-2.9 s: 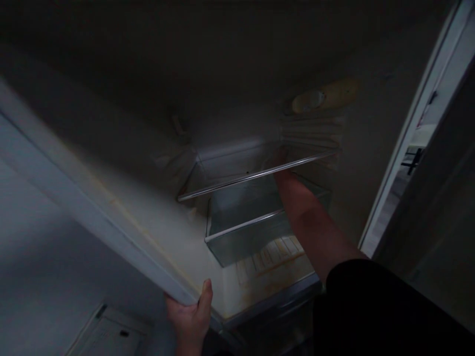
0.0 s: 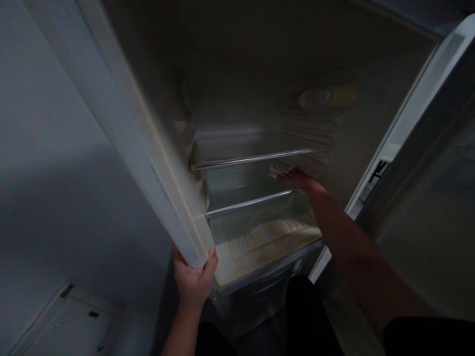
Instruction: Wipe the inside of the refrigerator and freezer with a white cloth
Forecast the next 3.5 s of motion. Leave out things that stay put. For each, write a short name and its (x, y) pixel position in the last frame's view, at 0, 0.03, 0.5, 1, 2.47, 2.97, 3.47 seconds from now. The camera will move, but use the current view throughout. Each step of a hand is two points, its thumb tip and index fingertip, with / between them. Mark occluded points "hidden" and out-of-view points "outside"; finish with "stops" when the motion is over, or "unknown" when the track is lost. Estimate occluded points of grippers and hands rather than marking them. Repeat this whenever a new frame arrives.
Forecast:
left hand: (214, 249)/(186, 236) (214, 249)/(186, 237) (211, 251)/(188, 246) (212, 249)/(190, 244) (211, 250)/(189, 243) (211, 250)/(188, 242) (213, 250)/(185, 236)

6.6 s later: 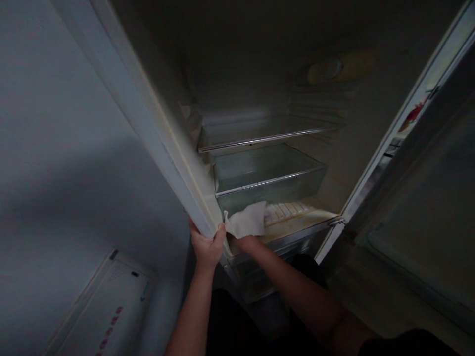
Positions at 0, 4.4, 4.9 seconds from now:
white cloth: hidden (299, 209) (317, 246)
left hand: (223, 223)/(199, 212) (224, 229)/(193, 220) (268, 202)/(265, 201)

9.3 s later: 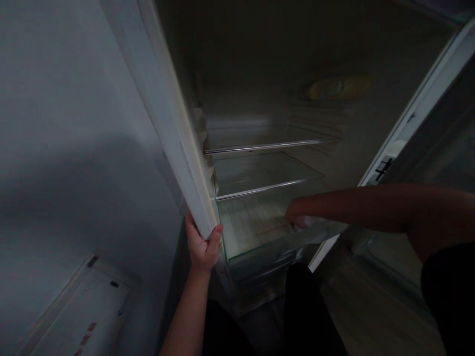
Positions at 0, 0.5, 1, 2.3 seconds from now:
white cloth: hidden hidden (248, 252) (233, 254)

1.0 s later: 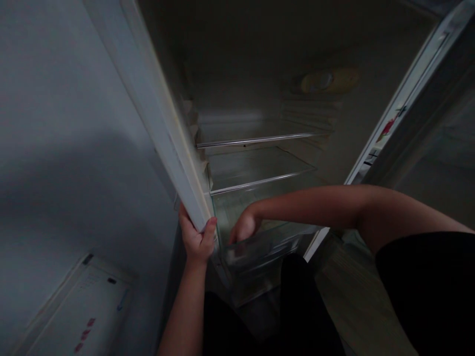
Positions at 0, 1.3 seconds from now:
white cloth: (242, 243) (227, 244)
right hand: (237, 261)/(238, 264) (233, 286)/(216, 280)

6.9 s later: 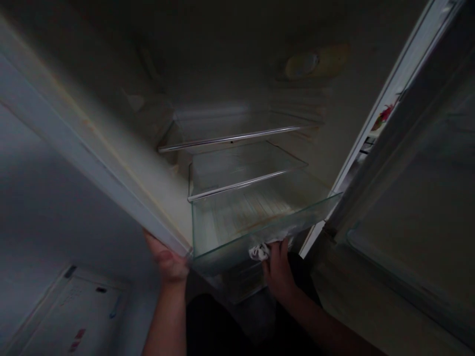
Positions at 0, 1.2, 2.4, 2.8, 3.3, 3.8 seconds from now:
white cloth: (261, 251) (254, 262) (259, 283) (298, 330) (326, 311) (335, 274)
clear plastic crisper drawer: (254, 215) (242, 187) stops
left hand: (165, 257)/(150, 214) (241, 254)/(242, 253) (260, 269)/(264, 269) (263, 278)/(264, 284) (319, 294)/(315, 288) (350, 321)/(386, 328)
right hand: (266, 260)/(262, 247) (260, 266)/(258, 254) (270, 293)/(271, 292) (304, 300)/(306, 310) (332, 316)/(323, 310) (323, 282)/(309, 274)

